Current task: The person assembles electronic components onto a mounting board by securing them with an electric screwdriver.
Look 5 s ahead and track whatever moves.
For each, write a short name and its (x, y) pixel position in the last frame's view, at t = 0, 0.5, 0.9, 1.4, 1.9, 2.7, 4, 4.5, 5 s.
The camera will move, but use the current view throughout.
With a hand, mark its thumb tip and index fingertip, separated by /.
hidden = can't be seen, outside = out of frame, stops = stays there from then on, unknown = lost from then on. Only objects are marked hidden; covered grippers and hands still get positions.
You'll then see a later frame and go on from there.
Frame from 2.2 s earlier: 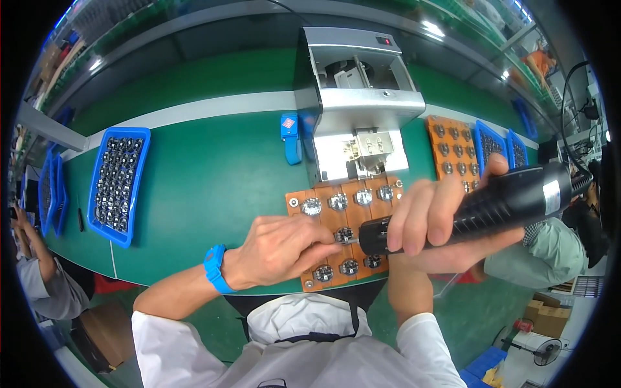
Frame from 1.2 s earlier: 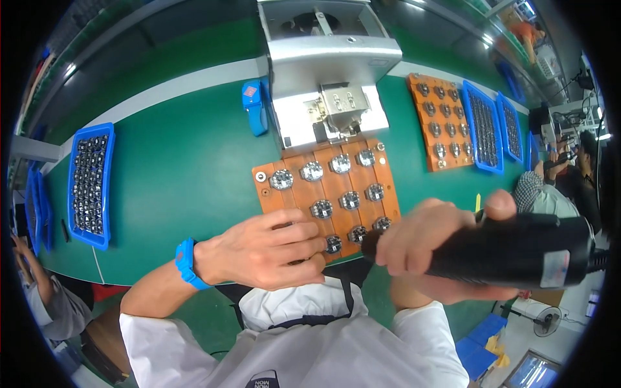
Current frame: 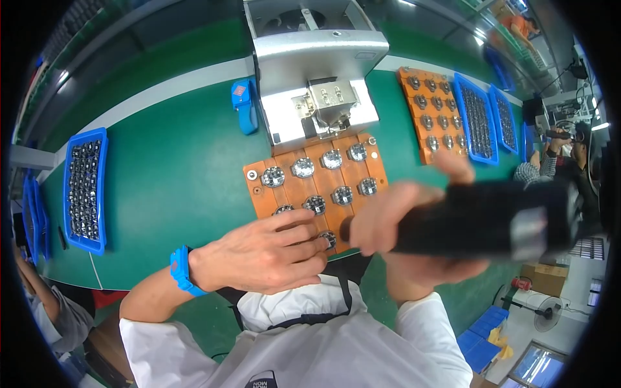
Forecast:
black electric screwdriver: (466, 223) (489, 84) (479, 56) (499, 74) (494, 202) (452, 269) (488, 116) (469, 74) (496, 100)
left hand: (318, 278)/(316, 257) (318, 278)/(319, 258) (316, 276)/(319, 256) (314, 269)/(319, 254) (316, 267)/(325, 249) (303, 260)/(321, 245) (303, 258)/(323, 247) (307, 272)/(324, 259) (267, 199)/(271, 184)
right hand: (493, 260)/(436, 131) (548, 171)/(477, 10) (523, 123)/(390, 0) (537, 146)/(410, 0) (539, 257)/(497, 117) (406, 304)/(440, 236) (575, 139)/(505, 22) (571, 145)/(451, 64) (576, 183)/outside

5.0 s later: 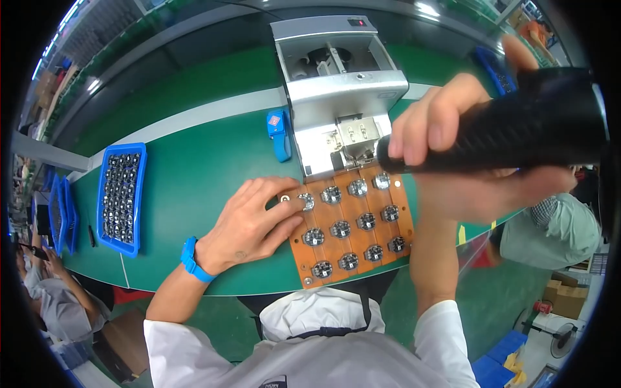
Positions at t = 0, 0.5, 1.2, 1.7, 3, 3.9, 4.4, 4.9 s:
black electric screwdriver: (495, 131) (495, 129) (457, 113) (389, 144) (452, 125) (461, 115) (375, 137) (372, 146)
right hand: (575, 206)/(490, 24) (537, 194)/(451, 42) (510, 174)/(382, 57) (394, 204)/(297, 115) (518, 180)/(404, 37) (516, 174)/(393, 56) (401, 184)/(290, 120) (375, 184)/(283, 122)

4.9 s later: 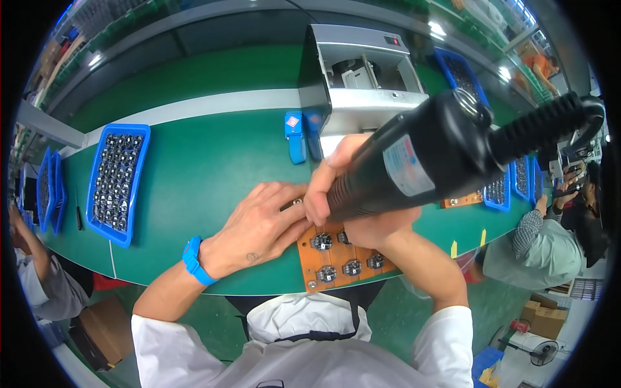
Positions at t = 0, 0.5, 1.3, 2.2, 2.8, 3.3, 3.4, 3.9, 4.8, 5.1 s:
black electric screwdriver: (408, 165) (485, 157) (484, 161) (488, 161) (504, 175) (505, 138) (506, 140) (476, 204) (438, 213) (432, 226)
left hand: (304, 225)/(305, 216) (309, 229)/(317, 212) (320, 243)/(320, 236) (314, 241)/(311, 238) (323, 246)/(318, 236) (312, 248)/(313, 238) (312, 250)/(313, 242) (315, 261)/(316, 249) (309, 258)/(312, 252) (308, 256)/(315, 249)
right hand: (417, 200)/(314, 128) (535, 198)/(460, 64) (543, 211)/(482, 90) (452, 183)/(418, 174) (539, 243)/(500, 96) (521, 199)/(456, 73) (520, 199)/(456, 75) (530, 243)/(457, 118) (451, 254)/(353, 153) (433, 263)/(349, 148)

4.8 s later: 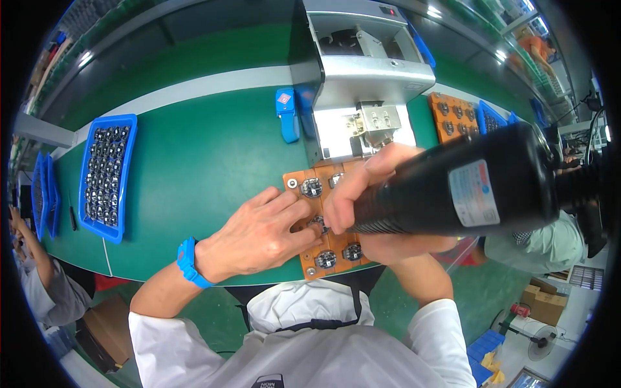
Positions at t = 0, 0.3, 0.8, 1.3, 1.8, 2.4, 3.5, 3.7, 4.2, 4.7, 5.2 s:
black electric screwdriver: (446, 192) (440, 207) (437, 225) (506, 162) (510, 125) (463, 207) (424, 272) (481, 211) (514, 151) (509, 152) (518, 154)
right hand: (464, 239)/(348, 127) (445, 251)/(344, 122) (404, 242)/(327, 162) (563, 222)/(512, 59) (551, 190)/(487, 44) (488, 258)/(366, 120) (349, 258)/(333, 215) (525, 246)/(465, 97) (552, 216)/(518, 64) (544, 214)/(507, 66) (550, 211)/(497, 59)

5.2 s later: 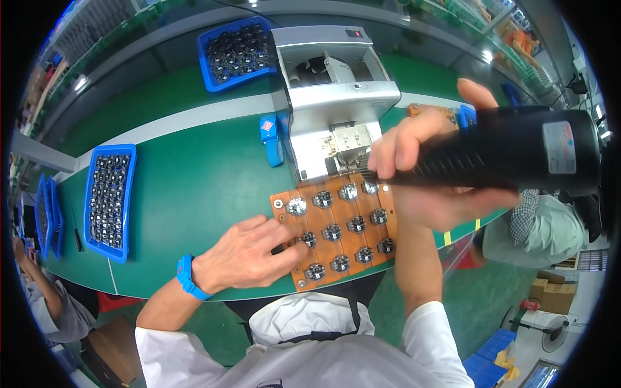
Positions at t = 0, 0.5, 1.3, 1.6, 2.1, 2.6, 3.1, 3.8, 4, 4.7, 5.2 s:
black electric screwdriver: (485, 155) (477, 135) (426, 265) (416, 277) (414, 278) (427, 252) (479, 146) (475, 125) (473, 151) (413, 304) (393, 316)
left hand: (289, 255)/(299, 248) (290, 259)/(298, 252) (307, 293)/(309, 276) (308, 292)/(308, 276) (309, 293)/(310, 275) (304, 295)/(311, 273) stops
right hand: (527, 206)/(458, 65) (508, 195)/(422, 57) (425, 279)/(402, 215) (380, 280)/(382, 241) (361, 291)/(385, 249) (484, 282)/(452, 157) (533, 216)/(482, 60) (493, 195)/(420, 57) (498, 211)/(417, 75) (438, 346)/(405, 272) (385, 344)/(372, 295)

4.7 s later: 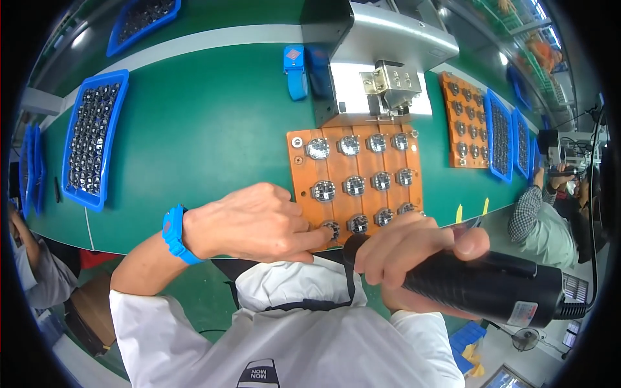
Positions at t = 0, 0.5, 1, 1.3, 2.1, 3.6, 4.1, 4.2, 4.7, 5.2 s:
black electric screwdriver: (461, 279) (446, 293) (446, 301) (545, 151) (475, 64) (478, 72) stops
orange mounting board with components: (360, 184) (360, 184) (360, 184) (360, 184) (358, 193) outside outside stops
blue tray of round components: (94, 138) (94, 138) (94, 138) (94, 138) (94, 138) (94, 138) (94, 138) (98, 133) (136, 156) (212, 188)
left hand: (306, 258)/(318, 234) (306, 258)/(316, 234) (306, 256)/(314, 233) (300, 251)/(312, 235) (299, 251)/(287, 249) (245, 8)/(225, 8) (84, 76)/(82, 68) (59, 114)/(59, 113) (109, 204)/(113, 210) (231, 274)/(234, 282)
right hand: (472, 330)/(467, 238) (427, 326)/(428, 265) (430, 272)/(367, 293) (580, 198)/(569, 85) (497, 68)/(472, 38) (496, 77)/(472, 46) (497, 77)/(474, 48) (498, 79)/(476, 49) (498, 76)/(473, 45) (504, 75)/(476, 45)

